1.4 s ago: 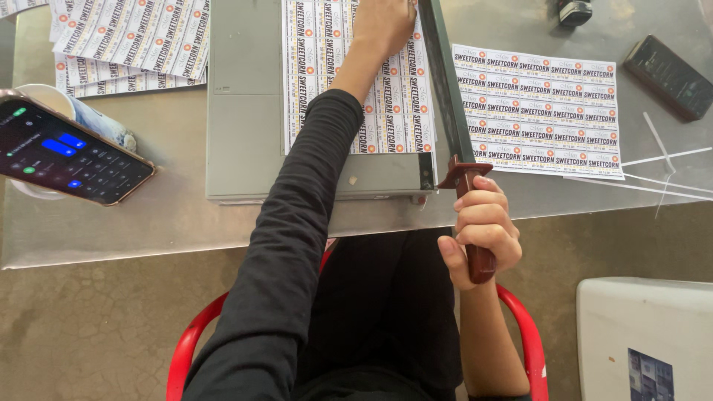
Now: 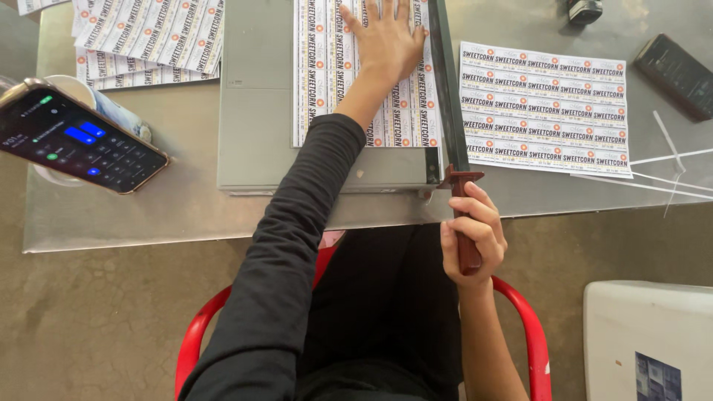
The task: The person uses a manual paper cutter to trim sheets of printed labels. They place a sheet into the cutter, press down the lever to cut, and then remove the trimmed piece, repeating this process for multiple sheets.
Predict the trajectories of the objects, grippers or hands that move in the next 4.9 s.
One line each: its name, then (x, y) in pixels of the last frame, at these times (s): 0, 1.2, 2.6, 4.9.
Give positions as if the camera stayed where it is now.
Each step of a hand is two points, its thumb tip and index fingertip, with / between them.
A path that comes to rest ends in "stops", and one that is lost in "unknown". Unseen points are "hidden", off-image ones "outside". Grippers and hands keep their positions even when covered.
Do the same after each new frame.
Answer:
paper cutter blade lever with red-brown handle: (456, 145) (458, 145) (503, 80) (466, 130)
printed sweetcorn label sheet: (365, 58) (369, 64) (334, 26) hidden
left hand: (419, 24)/outside (422, 30)/outside (422, 8)/outside unknown
right hand: (446, 219)/(454, 221) (456, 212)/(465, 213) (518, 147)/(541, 153) (451, 218)/(468, 226)

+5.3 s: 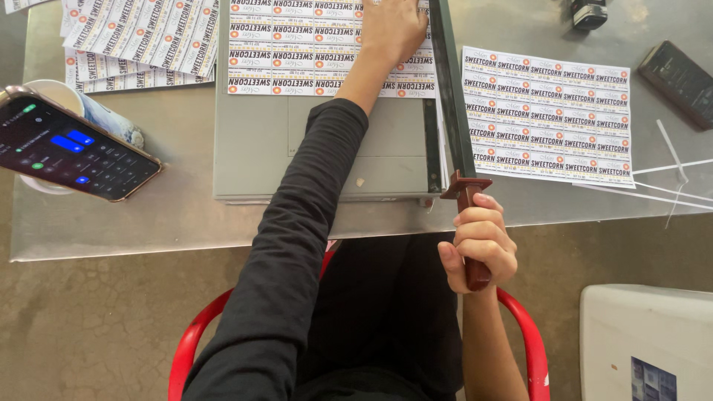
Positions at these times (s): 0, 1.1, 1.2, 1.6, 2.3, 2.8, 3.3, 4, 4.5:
paper cutter blade lever with red-brown handle: (460, 150) (483, 126) (515, 120) (526, 128) (511, 114) (505, 119) (492, 133) (473, 147) (464, 149)
printed sweetcorn label sheet: (330, 38) (305, 53) (325, 79) (341, 75) (370, 68) (368, 66) (369, 67) stops
left hand: (419, 10)/(412, 1) (413, 39)/outside (416, 105)/(408, 50) (384, 14)/outside (430, 14)/(420, 1) (430, 13)/(419, 1) (427, 12)/(416, 5) (427, 14)/(414, 9) (427, 13)/(416, 17)
right hand: (443, 240)/(459, 247) (484, 217)/(504, 213) (520, 194)/(557, 187) (526, 203)/(563, 195) (515, 200)/(550, 196) (506, 204)/(538, 203) (481, 224)/(505, 223) (454, 234)/(473, 240) (446, 234)/(462, 240)

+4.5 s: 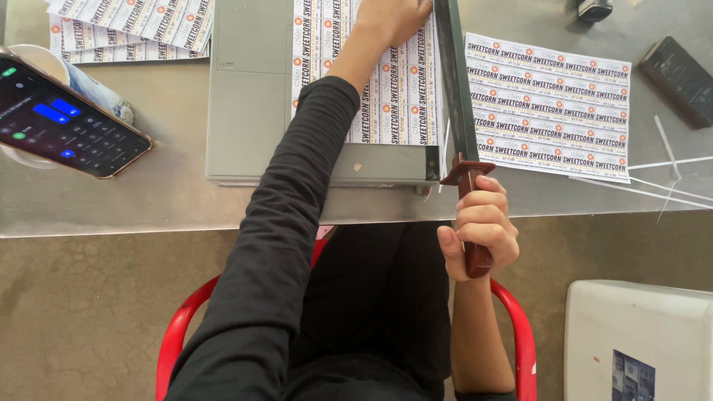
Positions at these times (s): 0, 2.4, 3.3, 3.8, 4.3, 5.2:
paper cutter blade lever with red-brown handle: (463, 139) (486, 142) (492, 127) (507, 116) stops
printed sweetcorn label sheet: (364, 57) (367, 62) outside (118, 0) stops
printed sweetcorn label sheet: (547, 108) (547, 108) (547, 108) (547, 108) (547, 108) (573, 113)
thin white paper offcut strips: (444, 139) (444, 139) (444, 139) (444, 139) (443, 140) (466, 78)
left hand: (429, 1)/(417, 5) (373, 13)/(345, 7) outside unknown
right hand: (442, 225)/(458, 231) (467, 247)/(486, 222) (484, 194)/(548, 173) (465, 87)/(486, 62) (464, 140)/(464, 111) (502, 160)/(510, 141)

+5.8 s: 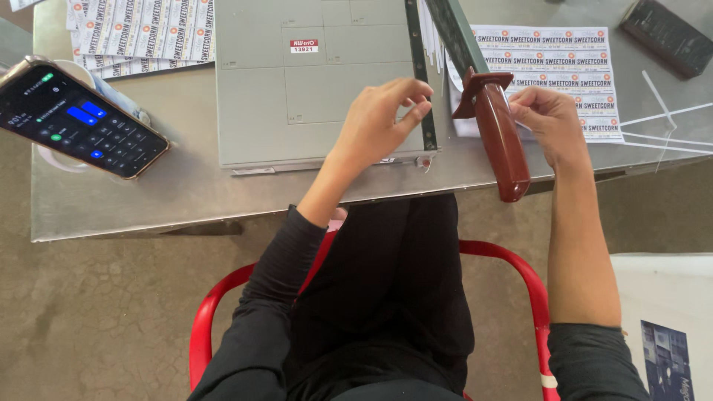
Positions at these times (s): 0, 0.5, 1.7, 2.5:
printed sweetcorn label sheet: (533, 85) (484, 115) (330, 90) (327, 62)
left hand: (429, 103)/(428, 93) (429, 107)/(412, 55) (405, 90)/(399, 51) (408, 43)/(394, 4)
right hand: (509, 107)/(513, 108) (448, 174)/(448, 173) (442, 87)/(467, 68) (490, 93)/(518, 76)

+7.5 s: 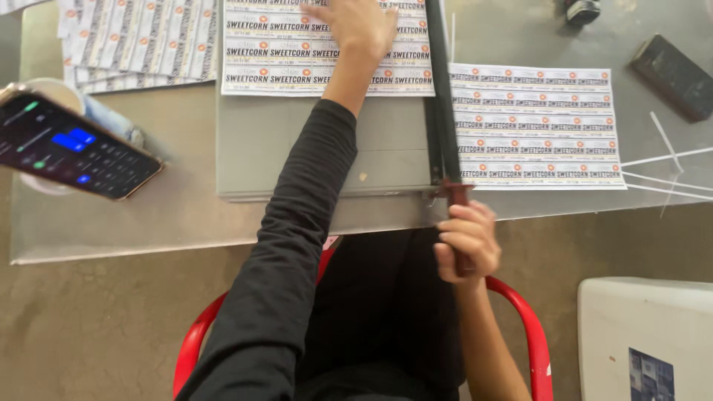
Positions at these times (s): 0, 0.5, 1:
paper cutter blade lever with red-brown handle: (448, 145) (528, 133) (515, 119)
right hand: (442, 241)/(453, 232) (557, 221)/(573, 196) (524, 201)/(543, 188)

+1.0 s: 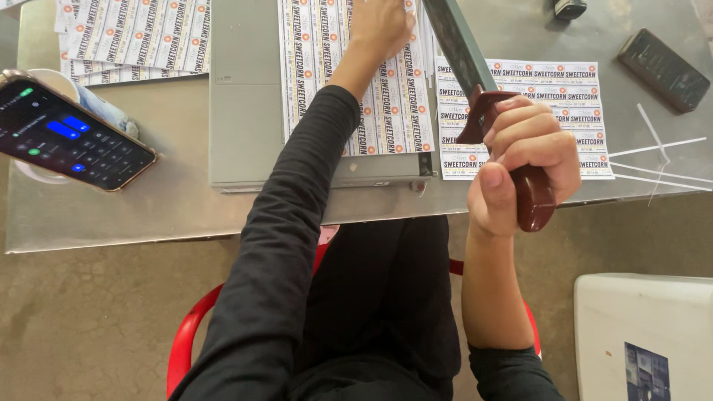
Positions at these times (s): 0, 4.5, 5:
paper cutter blade lever with red-brown handle: (480, 95) (448, 124) (503, 58)
right hand: (491, 168)/(511, 160) (447, 213)/(461, 195) (557, 88)/(561, 85)

